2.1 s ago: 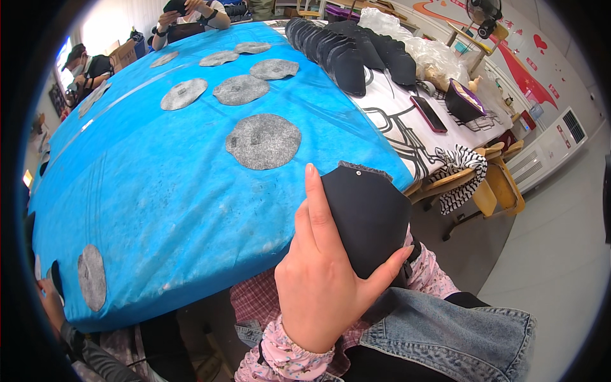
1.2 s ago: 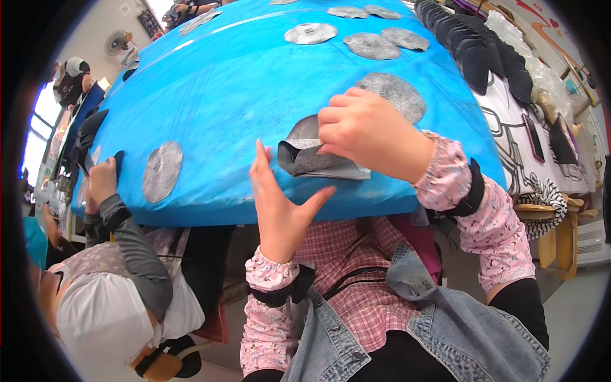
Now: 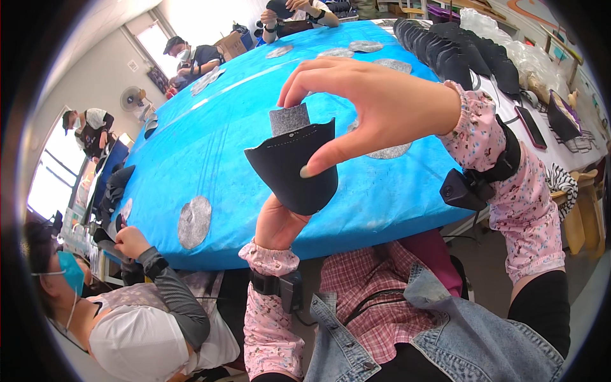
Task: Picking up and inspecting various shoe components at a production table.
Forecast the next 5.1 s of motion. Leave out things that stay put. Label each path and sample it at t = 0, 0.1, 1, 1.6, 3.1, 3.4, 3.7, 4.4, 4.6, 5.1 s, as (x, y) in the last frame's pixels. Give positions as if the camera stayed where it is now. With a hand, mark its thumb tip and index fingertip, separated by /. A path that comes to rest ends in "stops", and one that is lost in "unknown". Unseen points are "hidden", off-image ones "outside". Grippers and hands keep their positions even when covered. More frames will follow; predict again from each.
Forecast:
black shoe piece with gray felt lining: (296, 167) (300, 165) (300, 164) (328, 185) (347, 232) (346, 245) (344, 246) (341, 255) (344, 255) (347, 255)
left hand: (283, 180)/(304, 165) (290, 179)/(304, 166) (284, 180)/(303, 164) (288, 194)/(290, 173) (301, 212)/(301, 199) (304, 219)/(303, 207) (306, 223)/(309, 208) (300, 230)/(329, 214) (308, 230)/(336, 216) (316, 218)/(310, 213)
right hand: (314, 158)/(299, 103) (312, 160)/(298, 104) (317, 155)/(316, 115) (370, 190)/(363, 177) (379, 199)/(370, 183) (378, 207)/(368, 187) (376, 216)/(368, 201) (372, 230)/(375, 221) (378, 236)/(352, 213) (354, 230)/(364, 214)

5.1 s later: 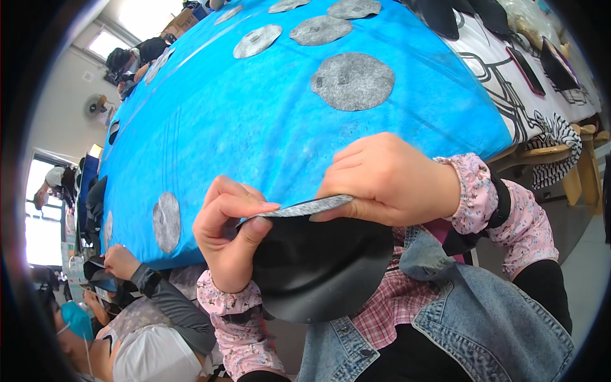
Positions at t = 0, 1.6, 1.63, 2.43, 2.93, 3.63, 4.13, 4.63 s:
black shoe piece with gray felt lining: (321, 256) (308, 185) (308, 186) (304, 156) (309, 159) (322, 229) (351, 240) (359, 241)
left hand: (274, 216)/(267, 209) (262, 161)/(232, 130) (262, 162)/(231, 132) (273, 158)/(239, 116) (258, 163)/(244, 144) (255, 194)/(242, 194) (272, 206)/(269, 187) (292, 213)/(292, 202)
right hand: (325, 223)/(337, 196) (322, 173)/(300, 146) (322, 177)/(301, 150) (310, 141)/(322, 100) (324, 129)/(326, 92) (364, 184)/(345, 170) (369, 214)/(370, 195) (359, 215)/(376, 198)

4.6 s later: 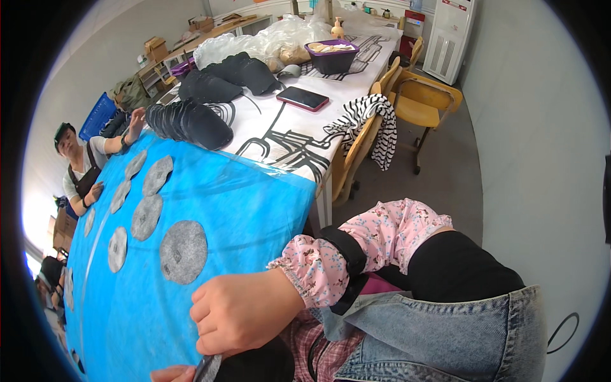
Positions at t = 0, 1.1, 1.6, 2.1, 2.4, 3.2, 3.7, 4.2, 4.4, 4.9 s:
black shoe piece with gray felt lining: (246, 366) (242, 355) (237, 355) (223, 348) (204, 322) (201, 319) (190, 330) (187, 342) (204, 330) (265, 355)
left hand: (202, 374)/(193, 370) (188, 377)/(183, 372) (196, 359)/(199, 363) (211, 325)/(227, 304) (197, 317)/(212, 290) (182, 330)/(195, 297) (176, 351)/(184, 313) (171, 372)/(164, 328) (168, 368)/(172, 323) (259, 368)/(257, 328)
right hand: (226, 354)/(223, 340) (223, 348)/(226, 326) (200, 318)/(221, 313) (204, 335)/(170, 311) outside/(212, 352) outside/(202, 358) outside/(195, 360) (226, 336)/(174, 285) (184, 310)/(162, 276) (251, 330)/(233, 323)

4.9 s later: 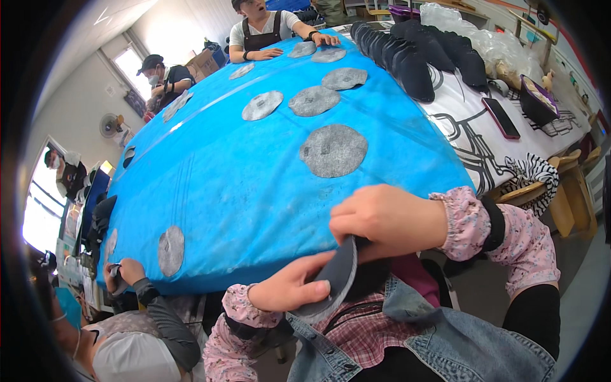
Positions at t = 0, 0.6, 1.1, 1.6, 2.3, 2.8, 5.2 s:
black shoe piece with gray felt lining: (342, 279) (356, 288) (276, 199) (276, 189) (418, 82) (413, 80) (421, 81)
left hand: (331, 285)/(349, 254) (282, 258)/(344, 241) (235, 231)/(255, 198) (242, 215)/(261, 186) (262, 230)/(282, 204) (265, 218)/(285, 203) (277, 145)/(286, 143)
right hand: (352, 252)/(349, 235) (354, 236)/(384, 254) (306, 327)/(286, 240) (312, 260)/(296, 221) (424, 90)/(444, 88) (418, 91)/(430, 75) unknown

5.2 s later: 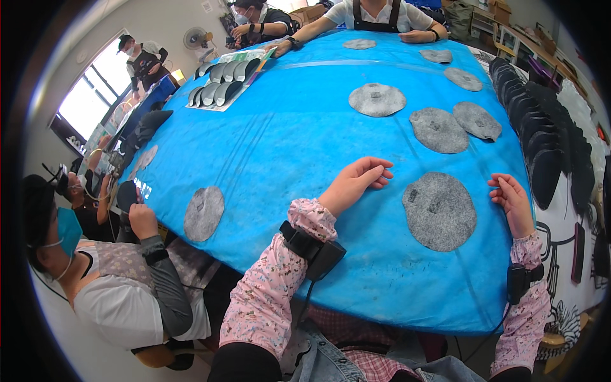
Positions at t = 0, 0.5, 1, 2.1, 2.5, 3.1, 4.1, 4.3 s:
curved black shoe piece with pale gray inside: (227, 93) (227, 93) (227, 93) (227, 93) (227, 93) (285, 71) (314, 173) (309, 180)
left hand: (381, 165)/(391, 164) (382, 165)/(392, 164) (381, 165)/(391, 165) (299, 119)/(297, 116) (293, 105)/(276, 98) (292, 91)/(280, 82) (288, 131)/(283, 145) (289, 135)/(291, 137)

